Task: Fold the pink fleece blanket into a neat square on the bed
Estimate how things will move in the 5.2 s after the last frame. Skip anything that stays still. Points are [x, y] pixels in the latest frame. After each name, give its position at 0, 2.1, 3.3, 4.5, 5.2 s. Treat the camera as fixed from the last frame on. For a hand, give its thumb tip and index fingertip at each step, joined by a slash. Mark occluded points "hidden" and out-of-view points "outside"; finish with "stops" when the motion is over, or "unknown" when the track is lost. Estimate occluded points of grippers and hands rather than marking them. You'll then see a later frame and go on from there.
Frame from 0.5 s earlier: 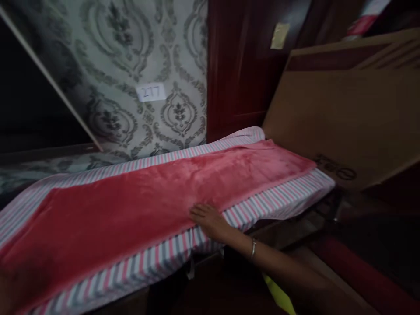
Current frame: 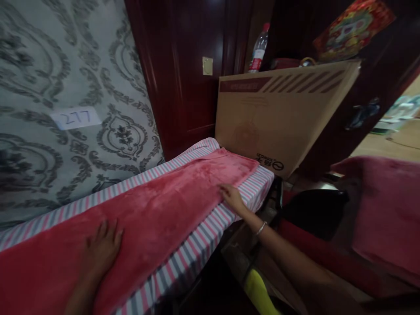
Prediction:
pink fleece blanket: [141, 223] [133, 232] [178, 205] [178, 212] [175, 210]
left hand: [118, 228]/[114, 219] [165, 266]/[172, 262] [161, 180]/[159, 182] [155, 183]/[155, 187] [151, 183]/[152, 188]
right hand: [223, 191]/[217, 186] [261, 165]/[261, 161] [221, 150]/[221, 151] [222, 151]/[223, 151] [188, 167]/[188, 169]

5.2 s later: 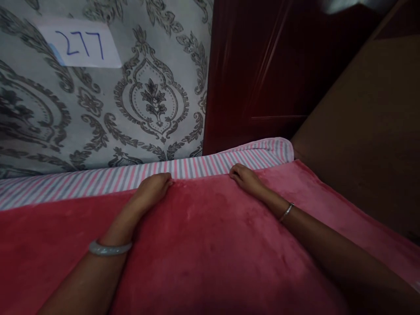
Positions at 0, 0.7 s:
pink fleece blanket: [190, 245] [166, 270]
right hand: [233, 174]/[231, 178] [230, 191]/[226, 178]

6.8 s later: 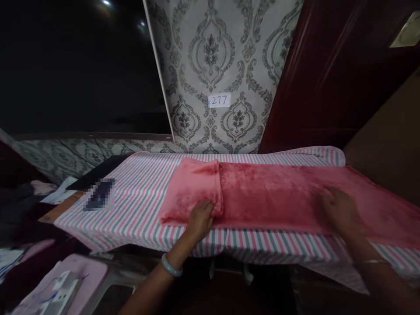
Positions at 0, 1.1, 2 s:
left hand: [208, 216]/[216, 205] [224, 230]/[235, 214] [228, 225]/[239, 211]
right hand: [308, 189]/[303, 184] [229, 168]/[228, 166] [230, 167]/[231, 161]

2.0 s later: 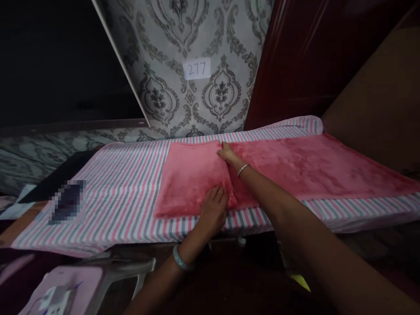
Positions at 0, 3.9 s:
left hand: [221, 209]/[230, 193] [166, 189]/[162, 186]
right hand: [216, 149]/[217, 142] [212, 161]/[212, 156]

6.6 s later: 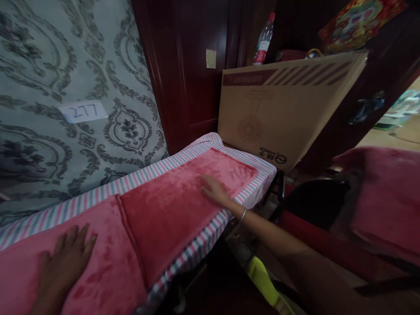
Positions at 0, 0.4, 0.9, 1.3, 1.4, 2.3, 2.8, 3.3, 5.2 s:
pink fleece blanket: [148, 227] [146, 225] [147, 224] [145, 227] [142, 230] [136, 242] [137, 244] [136, 244] [134, 249]
right hand: [203, 188]/[199, 178] [247, 166]/[248, 166] [243, 165]/[244, 166] [237, 164]/[239, 164] [233, 160]/[234, 161] [191, 225]/[174, 216] [183, 247]/[162, 235] [172, 252]/[161, 236] [179, 188]/[177, 182]

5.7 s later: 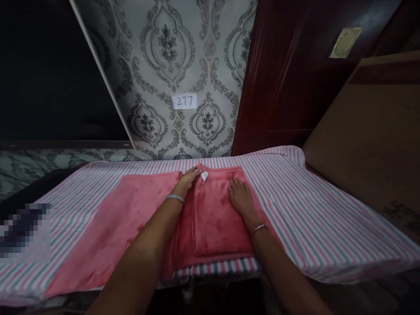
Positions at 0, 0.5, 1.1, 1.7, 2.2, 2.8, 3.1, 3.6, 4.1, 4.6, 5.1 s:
pink fleece blanket: [180, 217] [179, 216] [177, 213] [177, 212] [180, 208] [179, 214] [179, 210] [177, 214] [175, 214] [178, 214] [179, 215]
left hand: [204, 170]/[202, 169] [198, 170]/[195, 166] [218, 186]/[212, 176] [219, 187]/[211, 176] [242, 217]/[242, 199] [224, 233]/[219, 211] [227, 213]/[226, 198] [233, 196]/[230, 185] [217, 186]/[211, 176] [247, 247]/[241, 220] [220, 265]/[218, 234]
right hand: [231, 188]/[230, 181] [230, 188]/[228, 180] [229, 176]/[228, 170] [230, 177]/[231, 171] [251, 201]/[247, 189] [243, 207]/[241, 196] [247, 195]/[242, 183] [235, 191]/[232, 184] [236, 188]/[233, 180] [241, 215]/[240, 203] [241, 215]/[241, 203]

